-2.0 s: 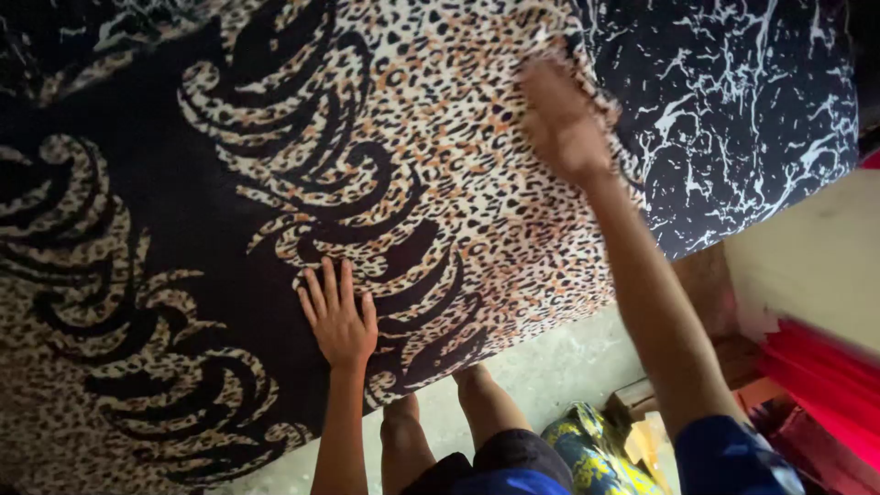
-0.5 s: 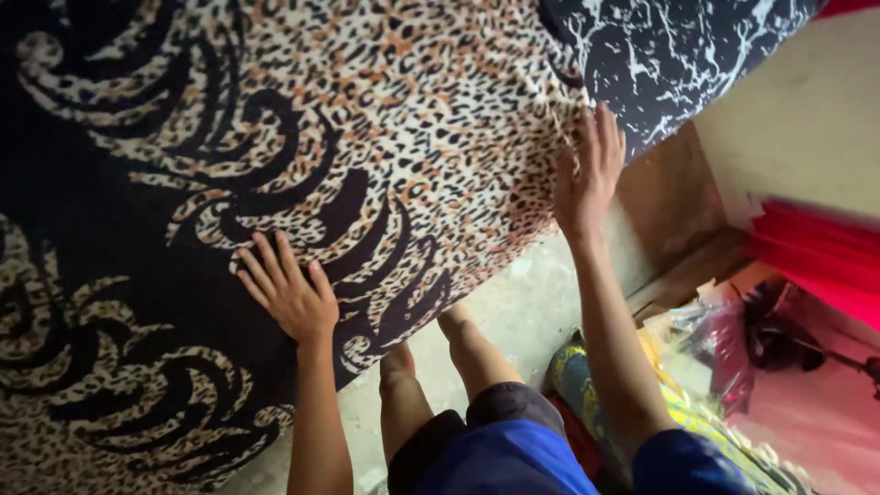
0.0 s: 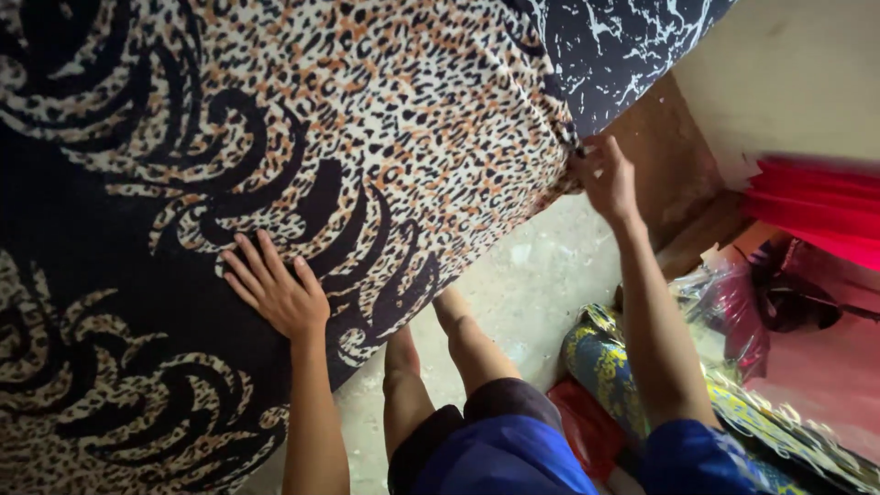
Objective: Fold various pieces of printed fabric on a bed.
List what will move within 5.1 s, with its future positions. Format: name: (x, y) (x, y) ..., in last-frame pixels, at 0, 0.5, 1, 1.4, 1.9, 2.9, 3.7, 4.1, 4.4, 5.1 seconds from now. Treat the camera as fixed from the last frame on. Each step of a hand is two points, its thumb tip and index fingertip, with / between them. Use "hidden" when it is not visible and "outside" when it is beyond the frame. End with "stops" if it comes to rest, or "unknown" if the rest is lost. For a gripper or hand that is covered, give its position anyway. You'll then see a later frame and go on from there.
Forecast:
leopard-print fabric with black band: (85, 227) (78, 250) stops
left hand: (295, 258)/(259, 232) (294, 257)/(258, 231) (301, 250)/(258, 222) (202, 370)/(151, 370) (188, 411)/(150, 401) outside (156, 390)/(101, 383) (244, 308)/(194, 286) (149, 347)/(87, 355) (240, 234)/(195, 209)
right hand: (575, 160)/(586, 144) (558, 188)/(561, 174) (424, 231)/(422, 203) (404, 191)/(400, 153) (218, 404)/(178, 392) (286, 263)/(256, 237) (269, 230)/(240, 200) (223, 308)/(187, 281) (372, 103)/(349, 73) outside

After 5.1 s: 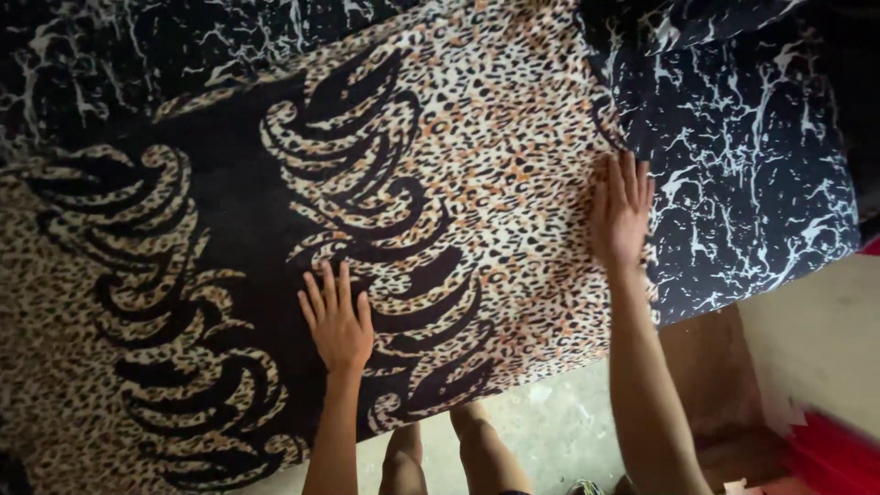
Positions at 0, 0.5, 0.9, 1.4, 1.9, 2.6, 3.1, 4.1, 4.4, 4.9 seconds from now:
left hand: (363, 292)/(342, 263) (364, 297)/(343, 267) (361, 290)/(337, 260) (300, 349)/(283, 318) (105, 416)/(72, 399) (170, 371)/(141, 349) (338, 361)/(321, 330) (374, 228)/(359, 195) stops
right hand: (592, 185)/(608, 158) (545, 154)/(553, 120) (376, 335)/(365, 300) (368, 310)/(376, 280) (322, 296)/(323, 269) (338, 279)/(334, 246) (366, 347)/(358, 316) (586, 140)/(577, 125) (420, 209)/(408, 168) (497, 88)/(505, 52)

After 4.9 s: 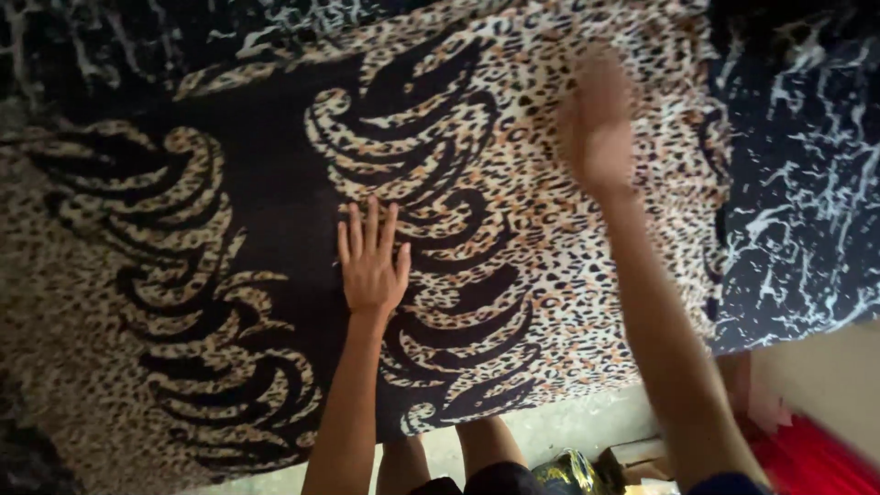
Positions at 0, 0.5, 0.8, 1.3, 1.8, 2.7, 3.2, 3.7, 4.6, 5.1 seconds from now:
left hand: (407, 242)/(391, 203) (405, 230)/(392, 193) (413, 244)/(394, 205) (130, 408)/(103, 393) (176, 390)/(142, 371) (232, 348)/(198, 335) (346, 348)/(317, 329) (426, 343)/(402, 311) (211, 381)/(170, 364) (289, 341)/(257, 318)
right hand: (565, 103)/(583, 62) (547, 224)/(547, 208) (444, 308)/(451, 276) (431, 313)/(450, 284) (278, 327)/(271, 297) (620, 284)/(652, 268) (625, 254)/(649, 226) (460, 327)/(460, 295) (484, 267)/(496, 257) (326, 338)/(313, 309)

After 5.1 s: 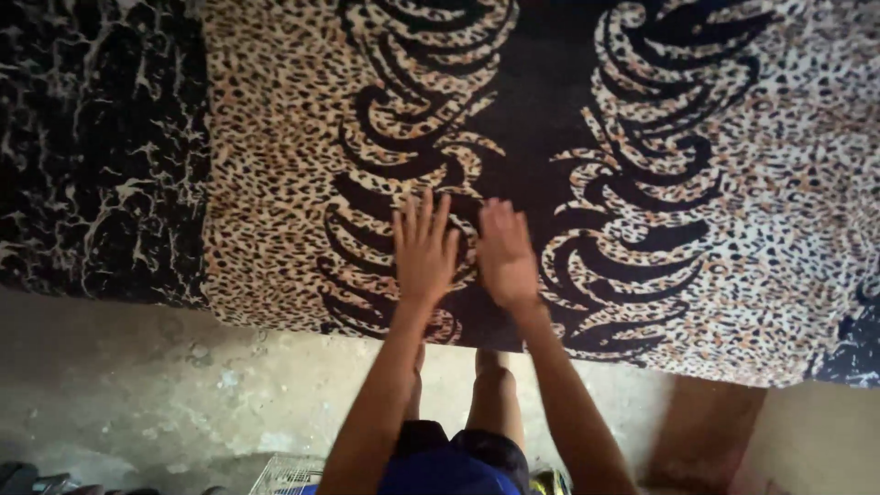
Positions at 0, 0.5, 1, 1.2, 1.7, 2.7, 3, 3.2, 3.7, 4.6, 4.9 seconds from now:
left hand: (457, 228)/(443, 193) (471, 226)/(439, 192) (506, 242)/(494, 208) (514, 245)/(495, 212) (403, 228)/(421, 201) (284, 184)/(263, 161) (439, 218)/(435, 180) (394, 206)/(386, 167) (451, 206)/(434, 172) (443, 242)/(430, 206) (319, 231)/(291, 204)
right hand: (482, 242)/(489, 209) (638, 266)/(671, 239) (791, 288)/(827, 265) (751, 288)/(793, 268) (681, 260)/(692, 235) (674, 245)/(695, 222) (456, 220)/(463, 184) (527, 214)/(548, 175) (500, 212)/(533, 184) (488, 239)/(506, 206) (659, 244)/(696, 224)

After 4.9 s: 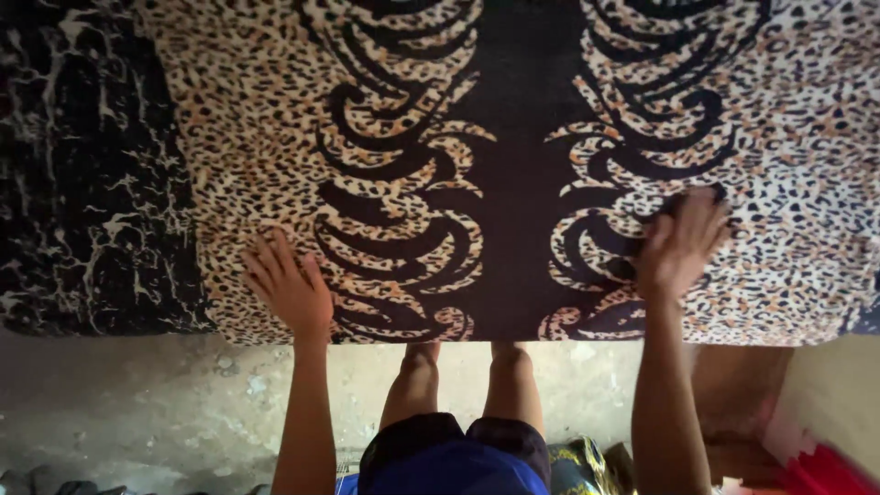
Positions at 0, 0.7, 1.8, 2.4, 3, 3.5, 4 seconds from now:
left hand: (310, 254)/(276, 231) (305, 226)/(277, 199) (461, 241)/(452, 201) (449, 221)/(430, 184) (433, 223)/(420, 196) (382, 221)/(349, 194) (537, 254)/(532, 213)
right hand: (663, 216)/(699, 190) (657, 179)/(689, 146) (528, 210)/(537, 172) (475, 214)/(476, 175) (536, 223)/(552, 185) (784, 191)/(822, 168) (740, 223)/(733, 195)

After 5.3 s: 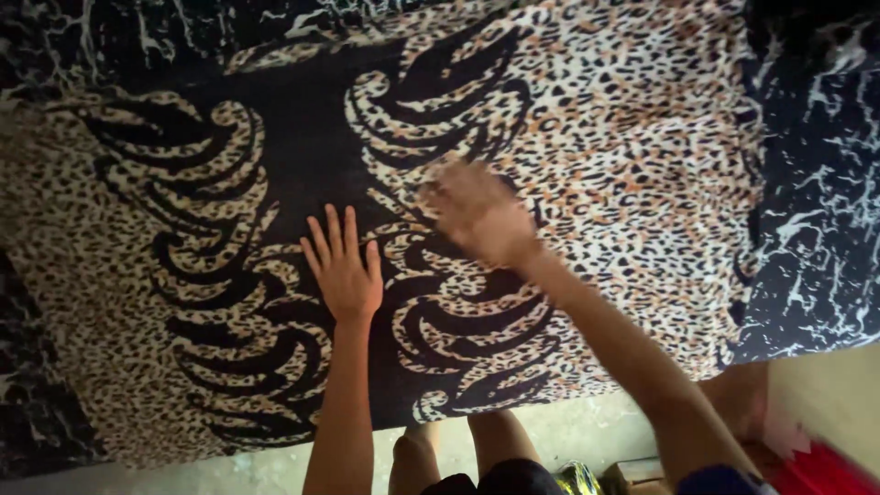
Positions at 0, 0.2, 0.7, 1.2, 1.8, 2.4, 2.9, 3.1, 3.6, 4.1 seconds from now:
left hand: (372, 237)/(346, 206) (371, 237)/(347, 204) (367, 236)/(344, 205) (365, 244)/(337, 211) (88, 397)/(58, 384) (147, 336)/(117, 311) (390, 372)/(378, 338) (323, 364)/(304, 333) (437, 342)/(425, 307) (274, 339)/(238, 322)
right hand: (446, 211)/(426, 179) (594, 73)/(600, 42) (451, 275)/(450, 244) (430, 293)/(445, 253) (361, 290)/(367, 258) (447, 294)/(458, 269) (479, 346)/(485, 321) (617, 330)/(635, 309) (488, 343)/(476, 317) (510, 274)/(521, 242)

